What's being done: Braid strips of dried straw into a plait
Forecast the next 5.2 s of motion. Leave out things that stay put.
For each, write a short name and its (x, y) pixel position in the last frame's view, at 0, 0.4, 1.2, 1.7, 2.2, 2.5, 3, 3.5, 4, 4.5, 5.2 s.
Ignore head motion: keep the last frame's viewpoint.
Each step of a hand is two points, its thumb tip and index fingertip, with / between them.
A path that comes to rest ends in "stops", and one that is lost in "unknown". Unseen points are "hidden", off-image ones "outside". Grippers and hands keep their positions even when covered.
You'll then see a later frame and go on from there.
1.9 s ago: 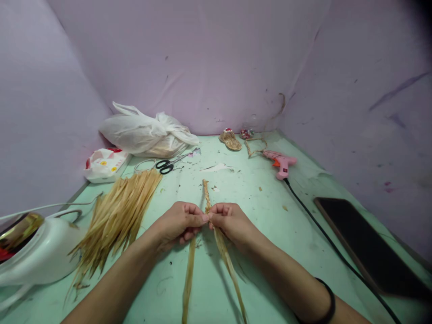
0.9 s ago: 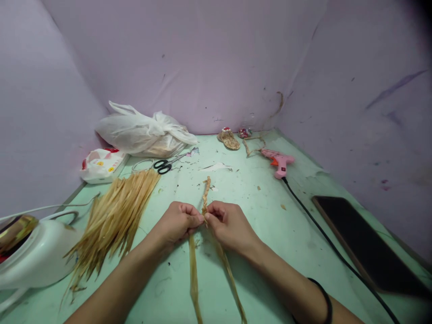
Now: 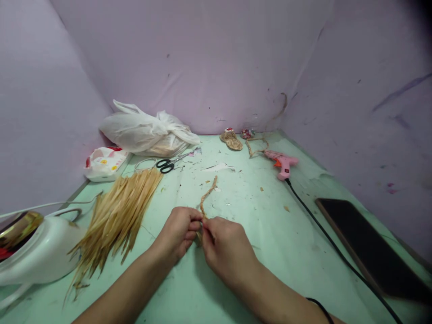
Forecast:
braided straw plait: (203, 211) (202, 209) (209, 208) (211, 205) (206, 208) (208, 207) (201, 208) (212, 212) (233, 235) (211, 212) (208, 209)
left hand: (202, 221)/(193, 221) (202, 218)/(196, 220) (209, 220)/(205, 227) (212, 236)/(217, 241) (207, 220)/(206, 227) (206, 219)/(203, 226) (201, 216)/(199, 221) (210, 222)/(208, 228) (227, 248)/(220, 260) (214, 219)/(208, 230) (207, 219)/(204, 227)
right hand: (207, 233)/(201, 238) (207, 217)/(206, 220) (211, 215)/(210, 219) (211, 210)/(211, 212) (204, 215)/(205, 221) (211, 216)/(207, 223) (206, 240)/(196, 235) (225, 188)/(221, 197) (236, 184)/(234, 192) (221, 190)/(216, 206) (208, 217)/(212, 226)

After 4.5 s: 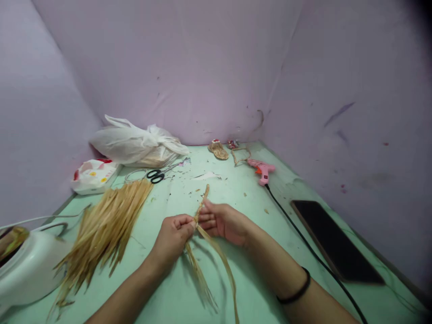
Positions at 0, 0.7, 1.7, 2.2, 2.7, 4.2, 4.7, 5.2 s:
long straw strip: hidden hidden hidden (146, 219) (137, 224) (163, 261) (165, 271) (168, 273)
flat pale straw strip: hidden hidden hidden (151, 215) (142, 223) (143, 215) stops
left hand: (200, 225)/(195, 236) (194, 225)/(191, 233) (139, 207)/(141, 207) (154, 214)/(155, 219) (150, 212)/(147, 216) (190, 228)/(187, 235) (192, 226)/(187, 241) (192, 234)/(192, 243)
right hand: (206, 197)/(201, 213) (195, 223)/(198, 232) (193, 218)/(200, 230) (193, 218)/(198, 229) (193, 219)/(198, 230) (197, 227)/(200, 235) (197, 225)/(199, 234) (195, 223)/(198, 231)

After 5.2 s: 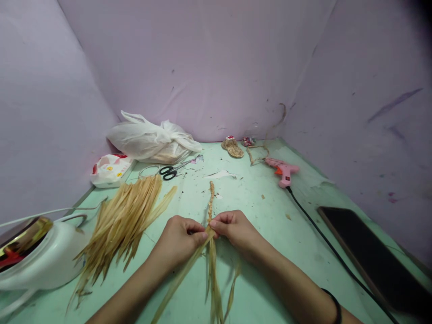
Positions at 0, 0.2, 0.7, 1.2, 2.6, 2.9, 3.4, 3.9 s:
long straw strip: (182, 274) (179, 275) (175, 278) (190, 259) hidden hidden hidden hidden
left hand: (207, 236)/(207, 245) (206, 233)/(207, 241) (203, 232)/(202, 237) (204, 230)/(208, 233) (212, 233)/(208, 230) (209, 228)/(207, 234) (206, 233)/(202, 238) (203, 227)/(201, 228)
right hand: (210, 224)/(213, 233) (209, 224)/(213, 235) (209, 227)/(213, 237) (209, 225)/(212, 236) (205, 220)/(204, 235) (208, 221)/(209, 235) (213, 228)/(212, 239) (209, 255)/(197, 229)

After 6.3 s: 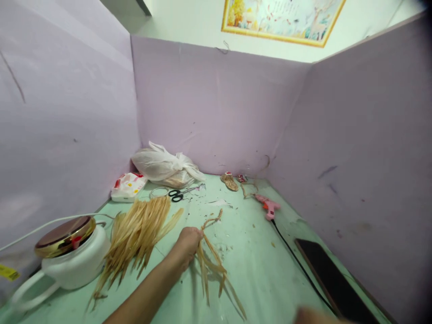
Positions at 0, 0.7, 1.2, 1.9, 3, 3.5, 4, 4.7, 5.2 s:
braided straw plait: (203, 230) (203, 233) (203, 231) (203, 230) (198, 232) (205, 231) (221, 243) (226, 247) (209, 229)
left hand: (204, 238)/(199, 240) (201, 240)/(199, 244) (200, 242)/(201, 247) (203, 236)/(203, 243) (197, 239)/(192, 239) (206, 232)/(197, 243) (216, 257)/(209, 266) (219, 268)/(212, 272) (214, 236)/(204, 247)

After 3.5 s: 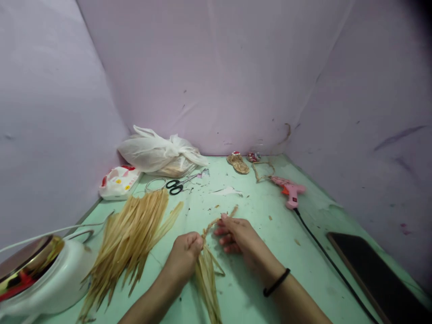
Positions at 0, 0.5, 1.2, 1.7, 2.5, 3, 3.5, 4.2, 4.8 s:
braided straw plait: (205, 234) (227, 249) (233, 254) (208, 234) (205, 229) (207, 228) (205, 228) (227, 221) (234, 185)
left hand: (206, 238)/(195, 251) (221, 268)/(212, 281) (225, 283)/(215, 291) (215, 245)/(203, 258) (206, 239)/(201, 250) (203, 261)/(213, 256) (191, 222)/(195, 212) (215, 194)/(222, 199) (216, 174)/(219, 179)
right hand: (220, 213)/(218, 226) (231, 210)/(228, 215) (233, 206)/(231, 213) (216, 216)/(212, 227) (208, 239)/(209, 251) (208, 235)/(208, 243) (207, 234)/(211, 245) (232, 222)/(239, 243) (229, 176)/(228, 182)

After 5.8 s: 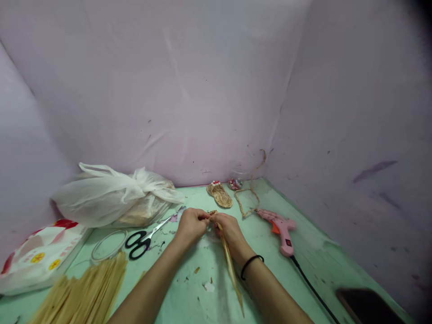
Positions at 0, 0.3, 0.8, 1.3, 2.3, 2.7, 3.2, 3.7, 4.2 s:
left hand: (208, 222)/(214, 221) (209, 221)/(211, 221) (205, 214)/(202, 217) (203, 222)/(206, 219) (206, 217)/(206, 217) (208, 204)/(207, 204) (208, 217)/(208, 215) (210, 205)/(206, 203) (213, 204)/(209, 201)
right hand: (212, 218)/(211, 220) (217, 217)/(214, 216) (205, 222)/(208, 219) (208, 219)/(211, 209) (210, 217)/(207, 218) (212, 209)/(210, 207) (211, 216)/(207, 218) (211, 221)/(208, 224) (213, 229)/(209, 231)

